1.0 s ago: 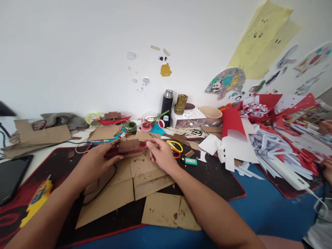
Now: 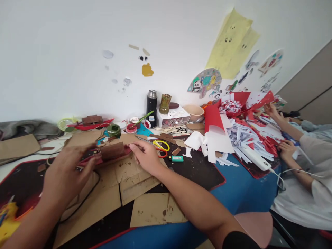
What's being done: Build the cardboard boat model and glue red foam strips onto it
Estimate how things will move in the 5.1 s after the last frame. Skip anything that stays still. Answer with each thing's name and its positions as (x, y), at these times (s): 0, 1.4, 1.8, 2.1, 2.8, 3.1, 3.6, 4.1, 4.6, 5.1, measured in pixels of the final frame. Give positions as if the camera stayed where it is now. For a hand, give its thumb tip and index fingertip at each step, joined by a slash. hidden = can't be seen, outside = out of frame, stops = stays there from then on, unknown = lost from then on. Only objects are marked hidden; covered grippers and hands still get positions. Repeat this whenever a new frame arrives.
large creased cardboard sheet: (112, 185) (112, 185) (112, 185) (112, 185) (112, 185) (112, 185) (112, 185) (102, 188) (104, 184) (104, 188)
small white paper piece: (195, 140) (195, 140) (194, 138) (193, 138) (192, 133) (188, 136) stops
left hand: (98, 154)/(97, 146) (150, 203)/(155, 189) (149, 203)/(152, 188) (148, 203)/(153, 188) (147, 203)/(153, 189) (147, 203)/(152, 188) (150, 205)/(156, 190) (153, 206)/(155, 191) (146, 214)/(150, 201) (158, 220)/(160, 195)
right hand: (128, 144)/(126, 147) (154, 150)/(152, 152) (188, 146)/(190, 141) (193, 147)/(193, 146) (191, 135)/(190, 135) (184, 141)/(183, 141) (151, 178)/(151, 178) (146, 180)/(142, 181) (148, 177)/(145, 180) (164, 167)/(162, 168)

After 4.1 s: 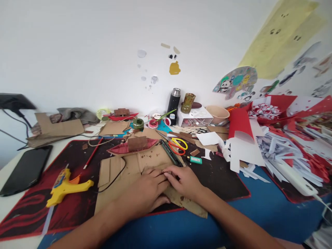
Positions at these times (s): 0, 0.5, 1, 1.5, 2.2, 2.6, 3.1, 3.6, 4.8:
large creased cardboard sheet: (132, 173) (135, 170) (134, 173) (137, 173) (137, 169) (135, 167) (138, 161) (138, 152) (138, 157)
left hand: (169, 200)/(172, 187) (163, 206)/(167, 195) (172, 214)/(176, 192) (163, 196)/(169, 193) (152, 188)/(168, 187) (143, 184)/(167, 184) (144, 173)/(164, 168) (143, 166)/(148, 163) (150, 180)/(154, 169)
right hand: (164, 175)/(160, 175) (167, 172)/(163, 174) (184, 166)/(180, 167) (194, 156)/(189, 157) (187, 162)/(183, 162) (183, 164)/(179, 164) (194, 161)/(189, 161) (193, 162)/(188, 163) (189, 163)/(185, 164)

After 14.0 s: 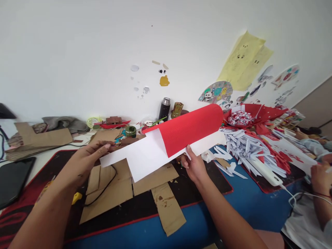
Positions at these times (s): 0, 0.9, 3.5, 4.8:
curled red and white sheet: (174, 140) (178, 144) hidden (81, 125)
left hand: (113, 144)/(115, 145) (123, 150)/(120, 152) unknown
right hand: (185, 145)/(187, 147) (190, 151)/(191, 154) (167, 148)/(159, 156) (170, 155)/(170, 152)

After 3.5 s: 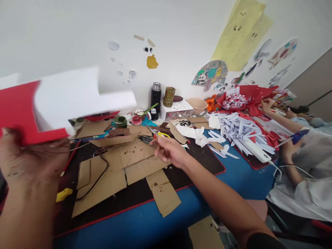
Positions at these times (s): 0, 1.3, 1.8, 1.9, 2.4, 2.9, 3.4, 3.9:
dark green utility knife: (147, 140) (147, 140) (153, 143) (151, 145) (148, 151) stops
curled red and white sheet: hidden (52, 117) (60, 118) (61, 118) (64, 119) (59, 120) stops
yellow and orange scissors: (161, 136) (161, 137) (159, 136) (158, 138) (158, 138) (160, 138) (169, 139) (155, 156)
right hand: (157, 136)/(150, 145) (163, 143)/(164, 140) (155, 150)/(158, 143) (151, 153)/(155, 147) (158, 144)/(161, 139) (161, 141)/(161, 137) (169, 142)/(166, 138) (154, 149)/(144, 148)

